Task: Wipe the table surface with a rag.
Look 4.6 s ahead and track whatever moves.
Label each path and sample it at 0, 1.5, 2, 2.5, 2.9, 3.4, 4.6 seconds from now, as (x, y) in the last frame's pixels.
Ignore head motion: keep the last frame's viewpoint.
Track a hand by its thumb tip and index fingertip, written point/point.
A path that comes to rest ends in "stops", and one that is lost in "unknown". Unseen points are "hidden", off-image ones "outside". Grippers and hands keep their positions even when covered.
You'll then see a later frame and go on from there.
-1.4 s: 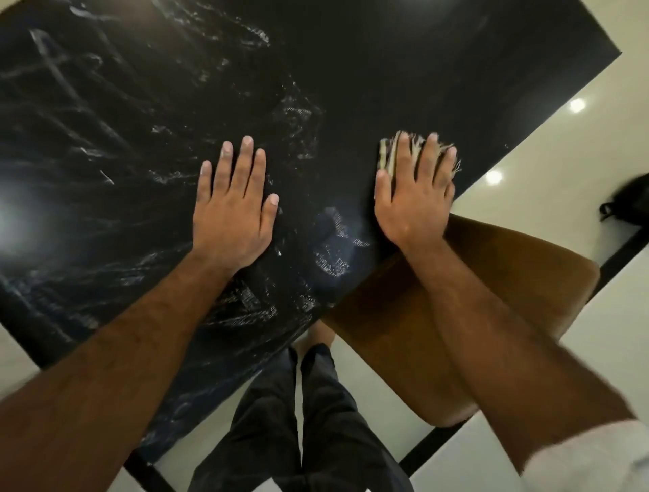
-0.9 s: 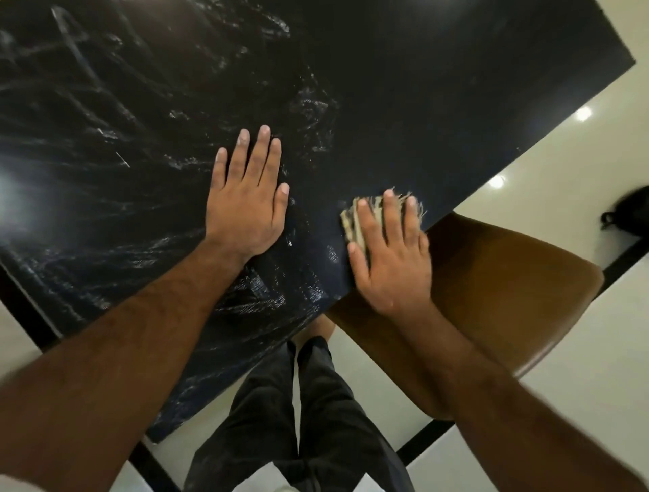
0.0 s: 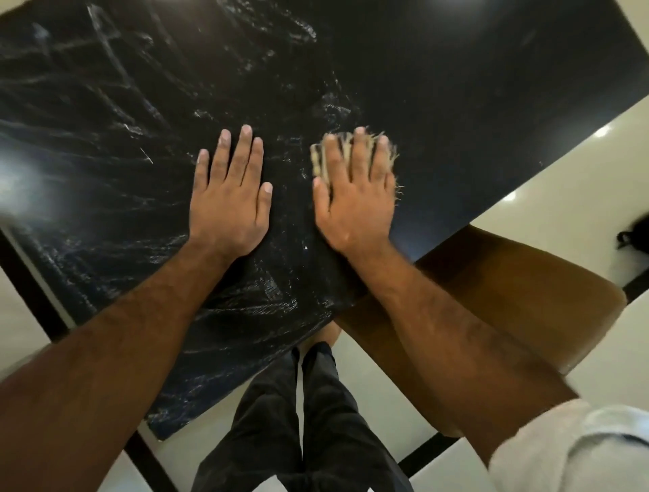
striped frayed rag: (353, 162) (316, 125) (302, 36) (329, 1) (291, 46) outside (238, 38)
left hand: (264, 180)/(251, 134) (244, 98)/(225, 52) (231, 69)/(210, 25) (230, 69)/(209, 25) (222, 54)/(203, 13) (210, 32)/outside (265, 49)/(247, 5)
right hand: (321, 180)/(340, 138) (292, 152)/(300, 102) (273, 56)/(287, 14) (296, 12)/outside (265, 67)/(277, 20) (247, 5)/outside (328, 65)/(333, 34)

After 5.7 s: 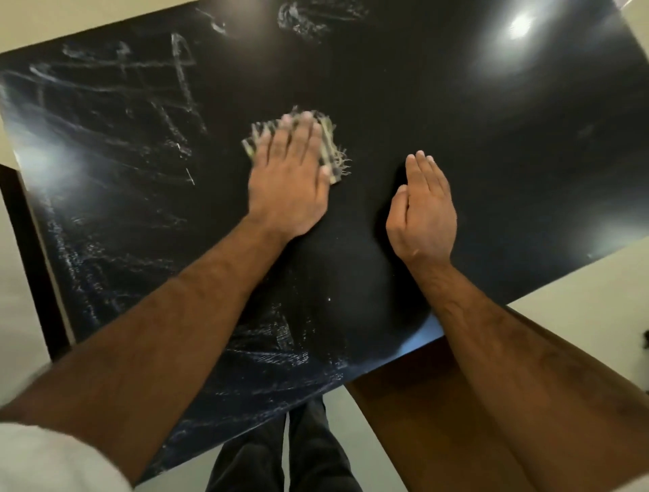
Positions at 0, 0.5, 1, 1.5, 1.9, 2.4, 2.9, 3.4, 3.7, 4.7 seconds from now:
striped frayed rag: (296, 148) (219, 222) (244, 310) (295, 315) (299, 262) (246, 320) (293, 360) (329, 344) (204, 331) (254, 349)
left hand: (324, 166)/(312, 122) (246, 238)/(230, 192) (274, 329)/(260, 276) (324, 337)/(314, 284) (333, 282)/(317, 232) (276, 338)/(261, 285) (319, 386)/(311, 329) (360, 370)/(351, 316) (235, 347)/(216, 295) (153, 307)/(148, 252)
right hand: (408, 185)/(418, 158) (387, 207)/(396, 175) (380, 236)/(391, 198) (390, 237)/(388, 202) (397, 234)/(390, 205) (399, 237)/(390, 210) (394, 238)/(388, 210) (390, 239)/(386, 210) (386, 238)/(389, 207) (233, 357)/(272, 313)

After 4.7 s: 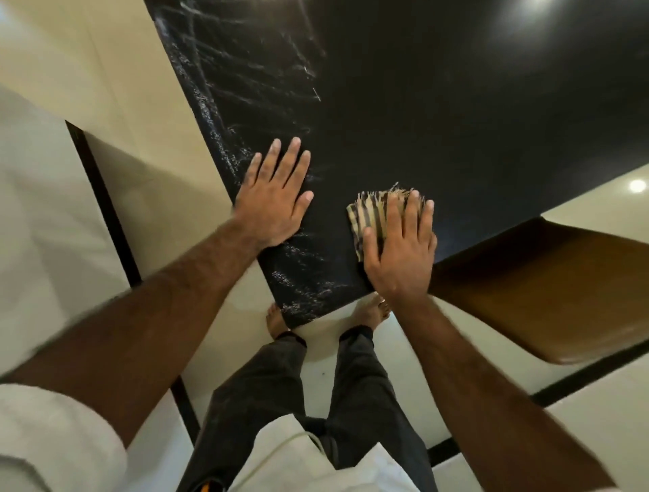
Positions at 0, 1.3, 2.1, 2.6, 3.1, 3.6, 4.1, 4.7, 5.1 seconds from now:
striped frayed rag: (386, 222) (405, 217) (286, 235) (325, 199) (366, 228) (330, 209) (291, 175) (256, 182) (287, 157)
left hand: (308, 190)/(301, 148) (310, 191)/(307, 147) (273, 179)/(278, 139) (263, 206)/(265, 163) (256, 206)/(262, 163) (257, 202)/(253, 157) (256, 201)/(252, 158) (274, 190)/(252, 149) (309, 169)/(293, 126)
right hand: (372, 228)/(399, 195) (383, 222)/(418, 200) (261, 249)/(288, 211) (301, 206)/(332, 175) (345, 234)/(375, 204) (310, 225)/(328, 183) (272, 191)/(277, 148) (351, 138)/(370, 112) (355, 137)/(369, 111)

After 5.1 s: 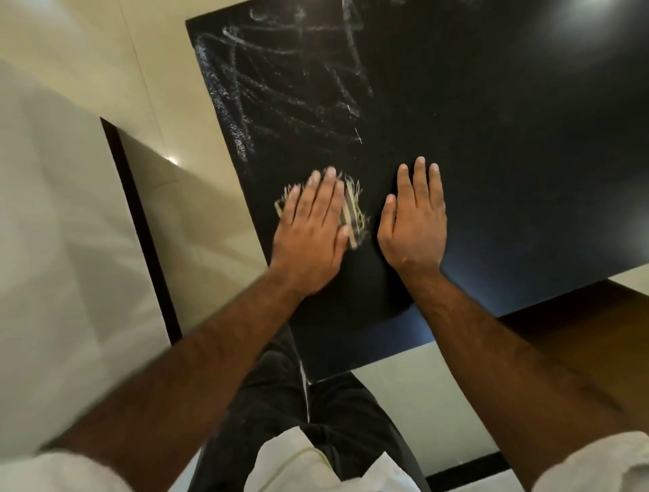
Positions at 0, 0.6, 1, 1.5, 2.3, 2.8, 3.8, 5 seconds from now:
striped frayed rag: (322, 211) (320, 211) (286, 185) (316, 179) (378, 109) (325, 85) (462, 121) outside
left hand: (343, 226)/(331, 179) (342, 226)/(333, 178) (303, 195)/(286, 151) (334, 191)/(326, 145) (394, 122)/(399, 78) (337, 101)/(350, 62) (378, 37)/outside (389, 25)/outside
right hand: (395, 194)/(413, 166) (395, 196)/(412, 167) (397, 196)/(413, 169) (394, 194)/(421, 164) (395, 196)/(419, 160) (396, 193)/(418, 159) (424, 108)/(466, 91) outside

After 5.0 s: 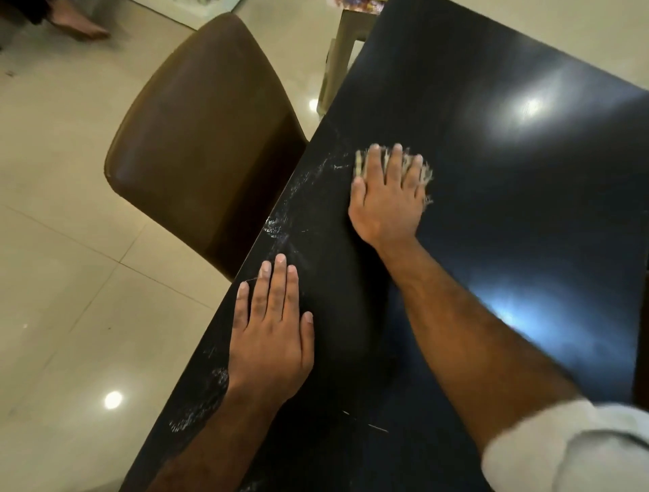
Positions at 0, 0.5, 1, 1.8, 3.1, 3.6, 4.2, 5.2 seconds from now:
striped frayed rag: (390, 175) (379, 161) (339, 203) (298, 198) (279, 386) (377, 379) outside outside
left hand: (309, 311)/(288, 268) (305, 312)/(276, 272) (289, 335)/(248, 296) (260, 392)/(214, 351) outside/(208, 387) outside/(201, 395) outside/(338, 473) outside/(183, 456)
right hand: (361, 179)/(381, 150) (350, 166)/(369, 135) (316, 217)/(325, 178) (267, 216)/(278, 177) (256, 418)/(250, 362) (342, 396)/(361, 344) (404, 474)/(399, 418) (383, 472)/(388, 418)

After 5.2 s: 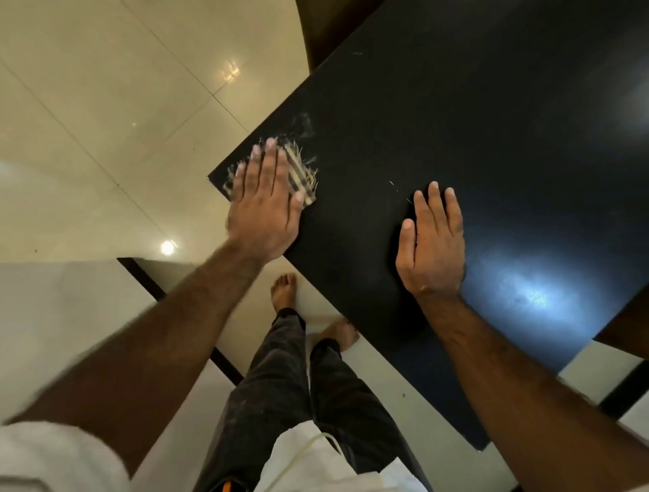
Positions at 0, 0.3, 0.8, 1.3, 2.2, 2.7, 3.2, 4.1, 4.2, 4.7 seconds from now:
striped frayed rag: (274, 174) (321, 223) (324, 154) (326, 83) (274, 204) (269, 211) (263, 206) (445, 381) (459, 391) (503, 451)
left hand: (296, 189)/(272, 150) (345, 245)/(333, 198) (326, 188)/(315, 143) (246, 203)/(215, 169) (223, 223)/(201, 171) (213, 226)/(196, 167) (216, 223)/(205, 164) (367, 364)/(403, 325) (380, 374)/(423, 341) (434, 429)/(494, 402)
right hand: (412, 216)/(428, 191) (370, 198)/(384, 157) (317, 177)/(325, 139) (296, 90)/(313, 50) (261, 220)/(258, 177) (255, 230)/(249, 190) (248, 227)/(243, 184) (411, 402)/(435, 354) (420, 414)/(450, 367) (479, 467)/(531, 436)

